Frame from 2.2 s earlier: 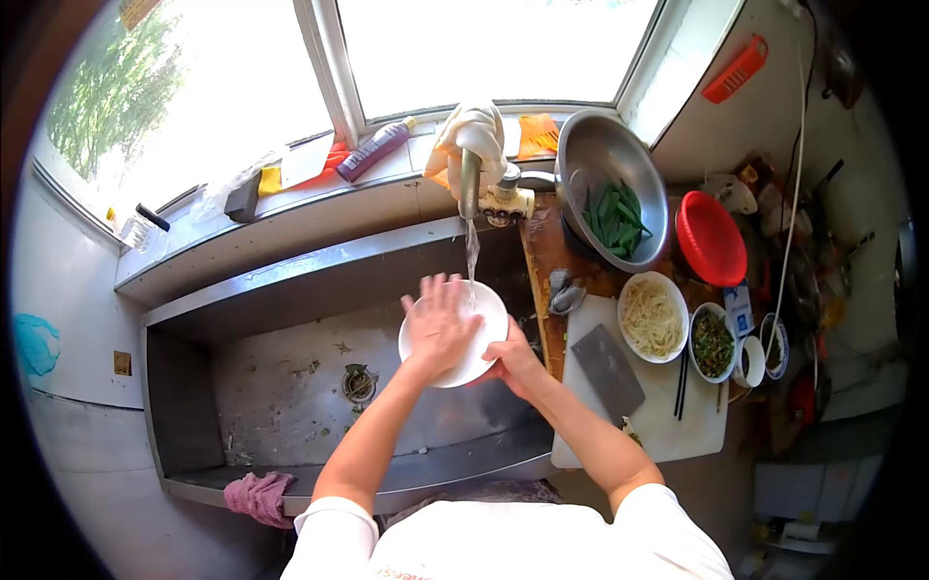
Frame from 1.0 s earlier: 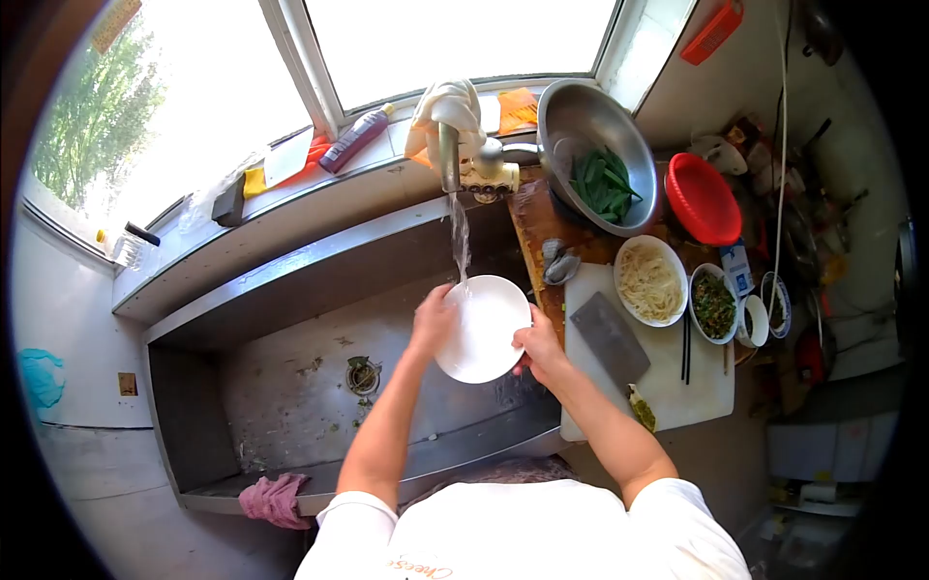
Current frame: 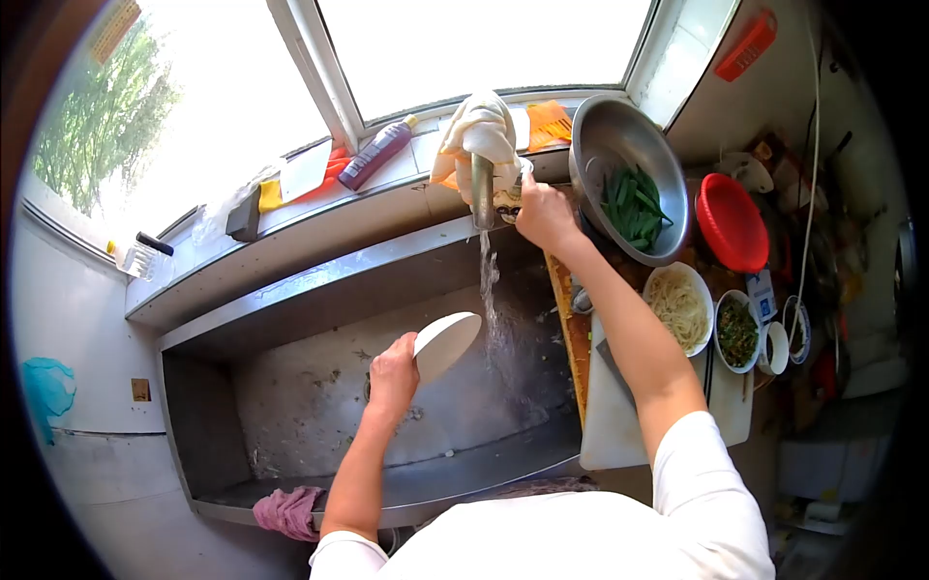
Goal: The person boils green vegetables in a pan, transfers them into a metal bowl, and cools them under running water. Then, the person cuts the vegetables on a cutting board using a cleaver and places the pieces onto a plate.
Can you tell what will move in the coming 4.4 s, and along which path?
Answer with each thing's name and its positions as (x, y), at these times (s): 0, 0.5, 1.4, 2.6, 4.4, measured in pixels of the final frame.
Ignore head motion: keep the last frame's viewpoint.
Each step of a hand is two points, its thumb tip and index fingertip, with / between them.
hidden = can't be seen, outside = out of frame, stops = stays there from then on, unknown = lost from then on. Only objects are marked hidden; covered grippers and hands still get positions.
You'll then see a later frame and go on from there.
white plate: (446, 345) (484, 367) (491, 334) (497, 342) (418, 385)
cleaver with yellow-green handle: (614, 362) (614, 362) (614, 362) (614, 362) (635, 373)
left hand: (412, 351)/(414, 340) (459, 343)/(455, 332) (441, 373)/(434, 344) (418, 379)/(415, 360) (379, 398)/(373, 399)
right hand: (527, 205)/(529, 174) (499, 345)/(489, 329) (552, 337)/(555, 324) (553, 331)/(552, 316) (650, 429)/(651, 415)

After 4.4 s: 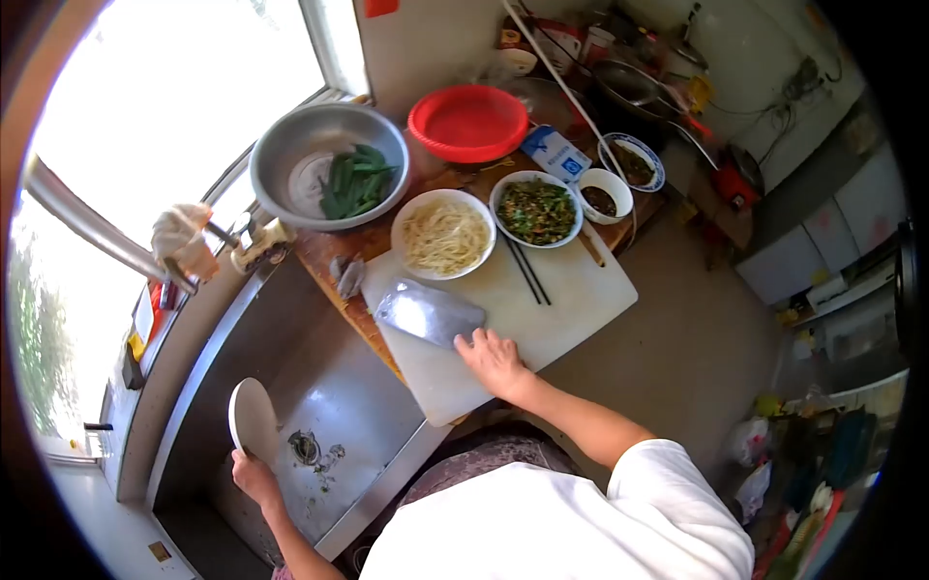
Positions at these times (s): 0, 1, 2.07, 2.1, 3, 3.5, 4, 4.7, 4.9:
white plate: (254, 422) (587, 284) stops
cleaver with yellow-green handle: (433, 315) (684, 256) (562, 286) (555, 287) (490, 338) (486, 341) (471, 332) stops
green okra pod: hidden hidden (385, 173) (398, 204) (461, 351) stops
left hand: (246, 446)/(245, 449) (540, 281)/(534, 294) (396, 174)/(392, 166) (408, 205)/(403, 198) (467, 352)/(450, 355) (465, 352)/(452, 351) (462, 353)/(452, 352) (461, 354)/(447, 351) (459, 356)/(442, 353)
right hand: (474, 357)/(466, 344) (678, 316)/(676, 308) (585, 358)/(587, 359) (580, 358)/(583, 360) (535, 385)/(529, 361) (536, 384)/(530, 366) (516, 377)/(514, 358) stops

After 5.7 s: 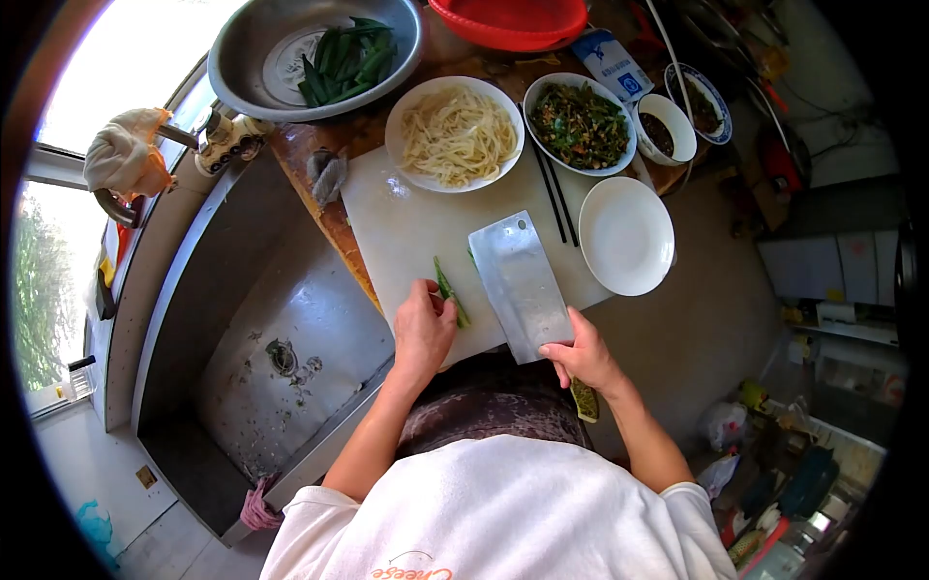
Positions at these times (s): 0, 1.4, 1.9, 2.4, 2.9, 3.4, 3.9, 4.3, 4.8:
cleaver with yellow-green handle: (521, 290) (519, 310) (551, 305) (673, 276) (672, 274) (578, 275) (561, 277) (531, 283) (514, 294)
green okra pod: (451, 293) (443, 294) (490, 273) (625, 220) (616, 220) stops
left hand: (449, 301)/(435, 290) (434, 300)/(419, 287) (500, 282)/(486, 258) (622, 222)/(621, 201) (476, 162)/(474, 162) (369, 58)/(363, 58) (344, 40)/(339, 32) (448, 269)/(440, 256) (466, 287)/(453, 285)
right hand: (543, 347)/(541, 318) (549, 360)/(538, 324) (580, 362)/(569, 328) (676, 330)/(674, 302) (676, 340)/(678, 315) (587, 349)/(593, 318) (571, 349)/(575, 318) (550, 349)/(555, 317) (542, 357)/(548, 328)

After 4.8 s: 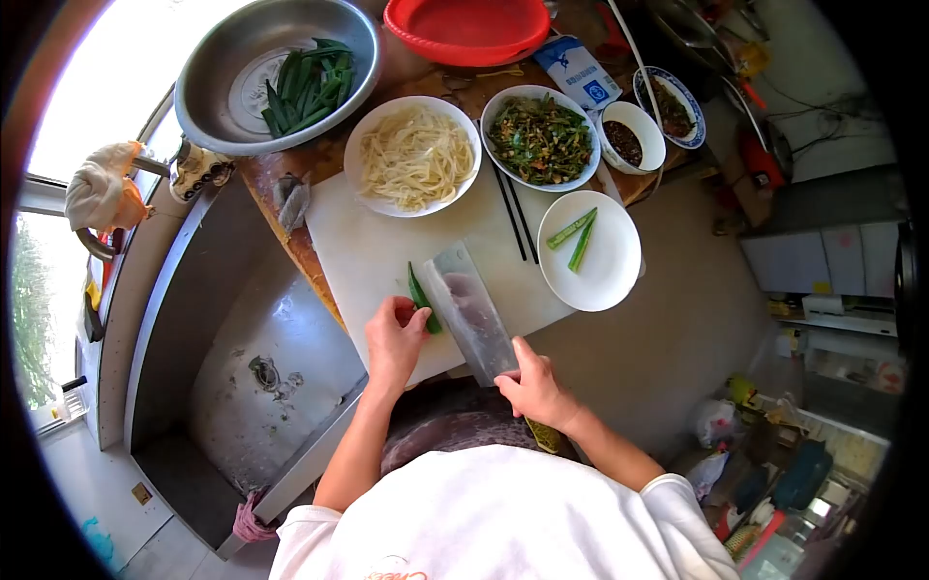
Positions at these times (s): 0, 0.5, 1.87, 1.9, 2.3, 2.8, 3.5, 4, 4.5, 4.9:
cleaver with yellow-green handle: (472, 316) (461, 325) (474, 303) (476, 304) (459, 329) (569, 318) (634, 302) (650, 307) (562, 300) (540, 305)
green okra pod: (422, 299) (422, 298) (420, 299) (420, 299) (420, 299) (532, 264) (601, 255) (597, 248) stops
left hand: (426, 310)/(414, 307) (424, 309)/(411, 307) (410, 315)/(401, 307) (410, 315)/(400, 306) (417, 317)/(403, 297) (531, 276)/(524, 250) (592, 237)/(591, 232) (590, 249)/(589, 246) (299, 102)/(300, 103) (303, 118)/(297, 116)
right hand: (501, 377)/(507, 348) (498, 385)/(502, 351) (496, 367)/(499, 335) (498, 367)/(500, 336) (483, 385)/(478, 351) (570, 381)/(571, 344) (627, 356)/(633, 338) (635, 365)/(646, 341) (565, 370)/(573, 342) (542, 377)/(551, 348)

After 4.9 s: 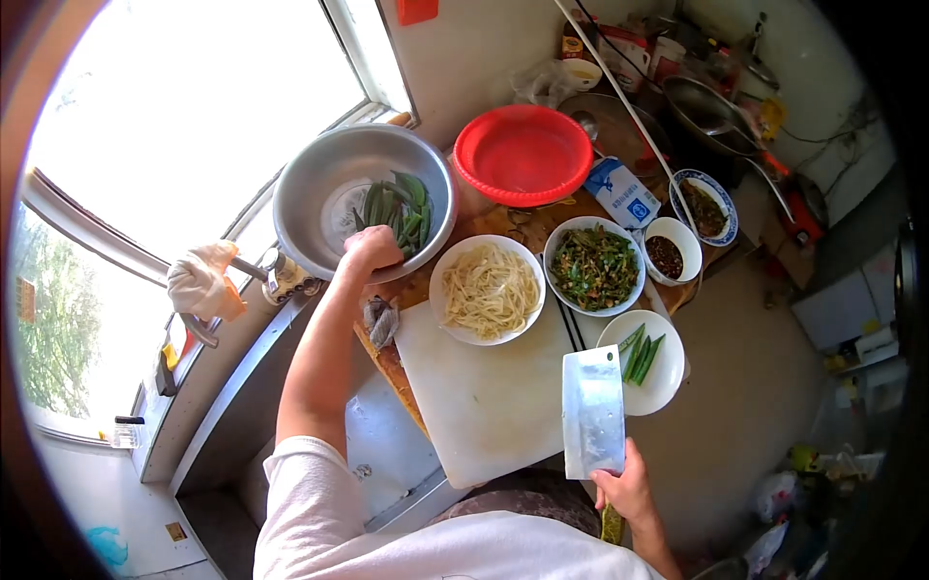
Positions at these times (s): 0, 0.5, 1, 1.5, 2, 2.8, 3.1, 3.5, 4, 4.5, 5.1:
cleaver with yellow-green handle: (594, 415) (579, 420) (529, 414) (520, 428) (511, 428) (527, 413) (535, 425) (558, 433) (644, 421) (649, 415) (622, 407)
green okra pod: hidden (401, 239) (496, 418) (495, 419) (497, 419) (489, 418) (491, 418) (528, 409) (624, 376) (623, 345) (619, 350)
left hand: (393, 253)/(386, 249) (386, 258)/(393, 246) (486, 421)/(474, 411) (482, 411)/(475, 398) (482, 412)/(474, 399) (471, 420)/(462, 403) (482, 424)/(467, 403) (531, 413)/(518, 382) (626, 365)/(625, 333) (626, 373)/(635, 364) (604, 516)/(605, 518)
right hand: (593, 473)/(602, 449) (583, 476)/(589, 453) (550, 462)/(557, 437) (546, 478)/(551, 453) (538, 480)/(545, 450) (542, 464)/(547, 441) (549, 471)/(550, 444) (565, 478)/(566, 451) (645, 462)/(643, 440) (651, 457)/(650, 437) (629, 461)/(632, 438)

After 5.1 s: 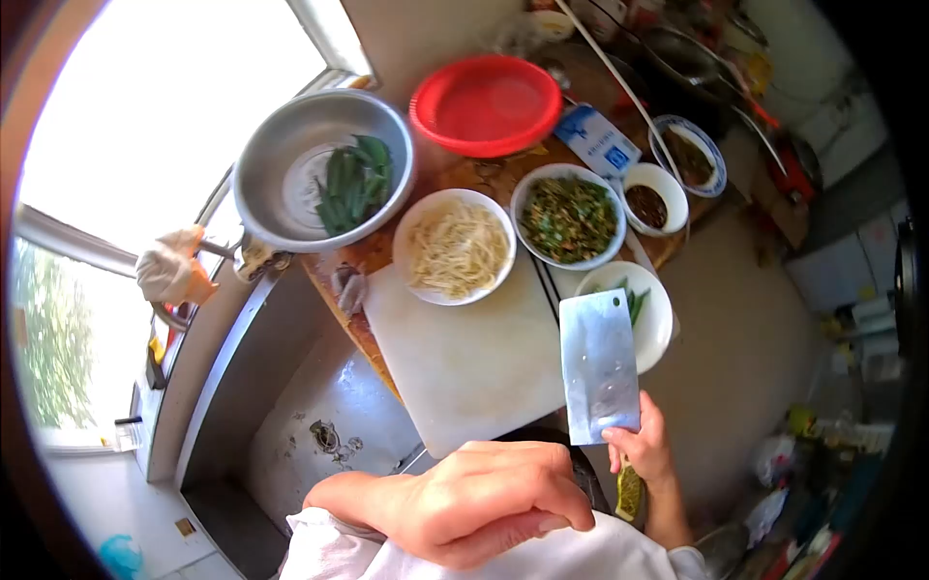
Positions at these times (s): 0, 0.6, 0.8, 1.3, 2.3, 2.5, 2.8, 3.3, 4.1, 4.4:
cleaver with yellow-green handle: (599, 368) (536, 354) (542, 355) (538, 352) (473, 380) (469, 378) (456, 362) (509, 370) (622, 377) (651, 368)
green okra pod: hidden hidden hidden (365, 251) (455, 368) (455, 371) (456, 371) (458, 370) (605, 344) (634, 307)
left hand: (553, 505)/(556, 507) (339, 206)/(348, 198) (351, 158)/(357, 153) (367, 250)/(368, 233) (453, 372)/(447, 369) (453, 373)/(447, 369) (450, 373)/(442, 367) (442, 380)/(435, 369) (594, 348)/(602, 324) (625, 336)/(635, 322)
right hand: (610, 429)/(612, 402) (549, 415)/(550, 385) (551, 417)/(556, 389) (549, 415)/(553, 387) (500, 433)/(505, 407) (499, 431)/(505, 404) (489, 415)/(493, 387) (523, 423)/(531, 395) (613, 433)/(622, 400) (643, 413)/(651, 387)

